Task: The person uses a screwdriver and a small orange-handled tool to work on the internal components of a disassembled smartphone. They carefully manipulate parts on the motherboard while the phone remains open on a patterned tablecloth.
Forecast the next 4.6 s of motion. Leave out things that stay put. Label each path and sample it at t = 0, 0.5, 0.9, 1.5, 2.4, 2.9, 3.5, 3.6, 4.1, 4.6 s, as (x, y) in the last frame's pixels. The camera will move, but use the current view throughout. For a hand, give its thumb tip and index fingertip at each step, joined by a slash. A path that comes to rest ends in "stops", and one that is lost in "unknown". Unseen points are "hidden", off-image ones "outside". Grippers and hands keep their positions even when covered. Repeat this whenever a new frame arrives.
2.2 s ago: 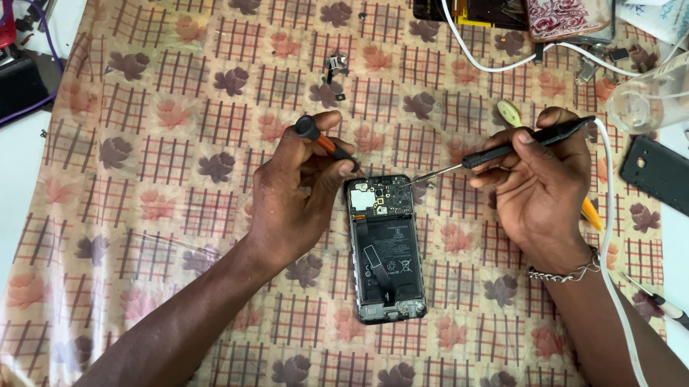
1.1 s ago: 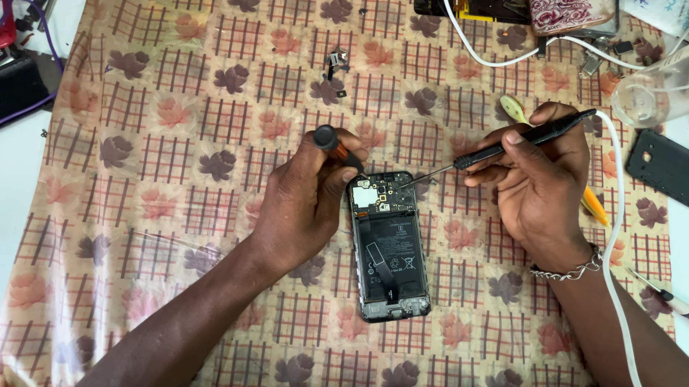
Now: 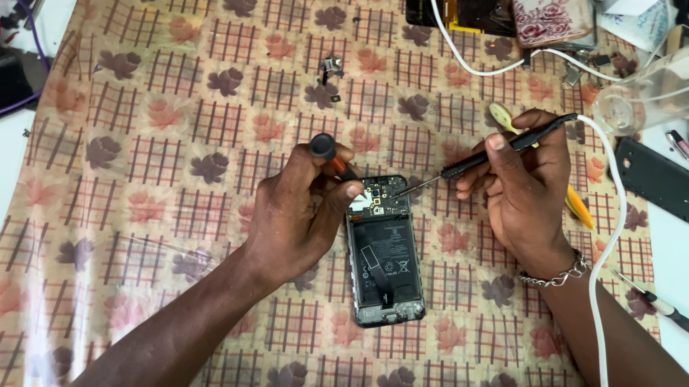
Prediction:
left hand: (352, 182)/(338, 157) (356, 185)/(342, 162) (355, 187)/(346, 155) (355, 188)/(351, 152) stops

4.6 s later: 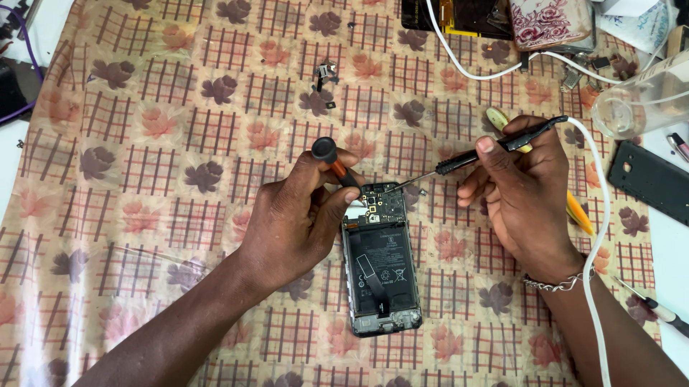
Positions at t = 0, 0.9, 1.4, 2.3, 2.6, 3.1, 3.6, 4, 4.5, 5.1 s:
right hand: (487, 141)/(504, 132) (492, 145)/(502, 132) (500, 137)/(501, 143) (490, 145)/(502, 143) (490, 145)/(482, 153) (490, 149)/(483, 148) (495, 148)/(481, 150) (490, 149)/(477, 151) (492, 146)/(480, 154) (480, 149)/(478, 146)

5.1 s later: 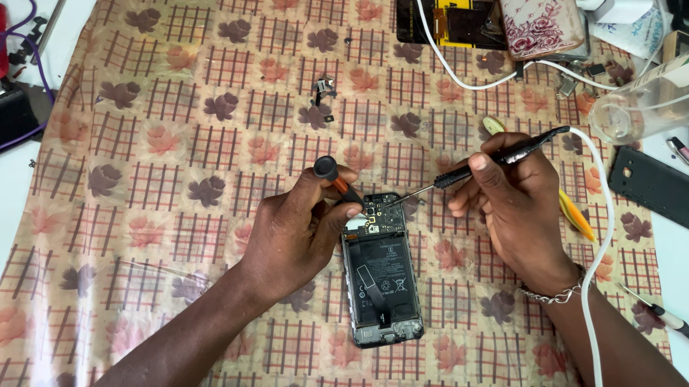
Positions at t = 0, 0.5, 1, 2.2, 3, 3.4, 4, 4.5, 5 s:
orange and black screwdriver: (341, 186) (341, 184) (339, 184) (339, 181) (338, 177) (333, 180) (327, 200) (311, 203) (314, 200)
black soldering iron with white cord: (483, 163) (479, 163) (474, 164) (481, 165) (482, 179) (485, 190) (489, 166) stops
left hand: (354, 208)/(347, 174) (355, 207)/(344, 168) (352, 206)/(342, 171) (352, 204)/(339, 159) (345, 204)/(336, 150) (345, 204)/(323, 141) (339, 200)/(331, 182) (332, 214)/(319, 182) (334, 207)/(332, 184)
right hand: (478, 160)/(476, 156) (475, 158)/(496, 139) (470, 163)/(477, 170) (482, 161)/(475, 167) (477, 188)/(473, 172) (481, 198)/(477, 187) (492, 159)/(484, 161) (498, 158)/(492, 166) (497, 156)/(491, 160)

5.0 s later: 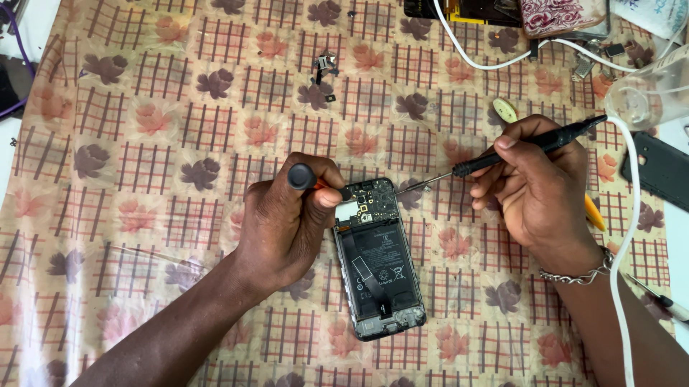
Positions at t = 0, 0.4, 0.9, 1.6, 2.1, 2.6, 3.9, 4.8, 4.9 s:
orange and black screwdriver: (318, 184) (317, 183) (298, 183) (298, 178) (306, 181) stops
black soldering iron with white cord: (506, 152) (506, 152) (502, 162) (503, 169) (509, 170) (511, 167) stops
left hand: (338, 192)/(337, 168) (337, 197)/(324, 150) (304, 186)/(314, 175) (308, 176)/(310, 168) (319, 181)/(320, 170) (316, 186)/(321, 181) (335, 181)/(329, 179) stops
right hand: (510, 142)/(503, 146) (509, 143)/(502, 147) (501, 152)/(499, 161) (499, 161)/(498, 168) (504, 162)/(503, 169) (511, 155)/(508, 167) (511, 151)/(508, 160) stops

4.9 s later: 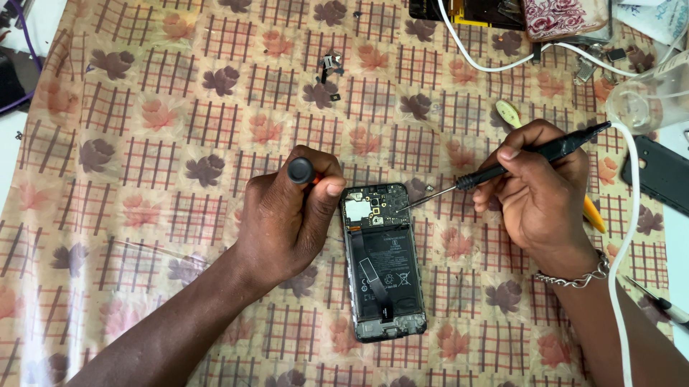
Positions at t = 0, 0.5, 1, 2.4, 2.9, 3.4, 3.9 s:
orange and black screwdriver: (314, 181) (316, 180) (311, 179) (329, 180) (329, 181) (325, 185) (325, 192)
black soldering iron with white cord: (511, 163) (515, 162) (535, 151) (508, 149) stops
left hand: (338, 182)/(332, 179) (339, 183)/(334, 176) (331, 183)/(331, 179) (348, 186)/(343, 185) (349, 187)/(344, 185) (345, 188)/(341, 188) (344, 200)/(338, 164)
right hand: (513, 151)/(509, 161) (515, 150)/(510, 161) (561, 125)/(546, 154) (527, 137)/(515, 121) (531, 131)/(516, 122) stops

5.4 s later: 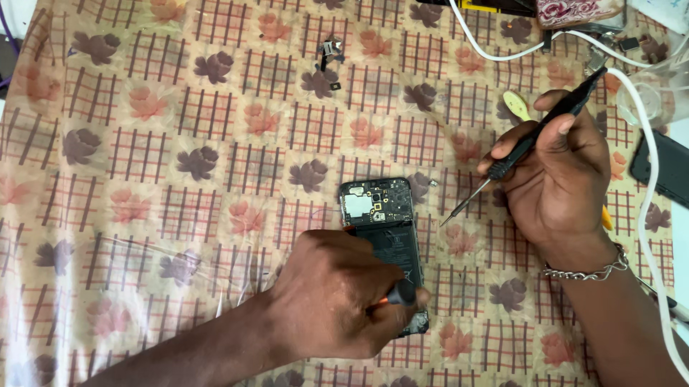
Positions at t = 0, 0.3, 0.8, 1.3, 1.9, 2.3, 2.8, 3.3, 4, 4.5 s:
orange and black screwdriver: (385, 300) (388, 309) (385, 312) (355, 283) (305, 235) (282, 157) (312, 157) (320, 161) (321, 163) (332, 171)
opened smartphone with exposed battery: (388, 249) (389, 257) (388, 257) (388, 241) (384, 230) stops
left hand: (405, 291)/(358, 316) (363, 312)/(356, 299) (362, 292)/(365, 288) (364, 260)/(373, 259) (347, 206)/(341, 214) (305, 132)/(315, 142) (351, 170)/(339, 156) (359, 176)/(345, 162) (358, 180)/(347, 166) (367, 187)/(358, 175)
right hand: (566, 117)/(537, 121) (565, 116)/(538, 122) (562, 119)/(537, 123) (564, 119)/(538, 121) (551, 127)/(544, 123) (548, 125)/(542, 124) (542, 128)/(549, 121) (537, 126)/(545, 124) (527, 126)/(530, 132) (532, 129)/(536, 126)

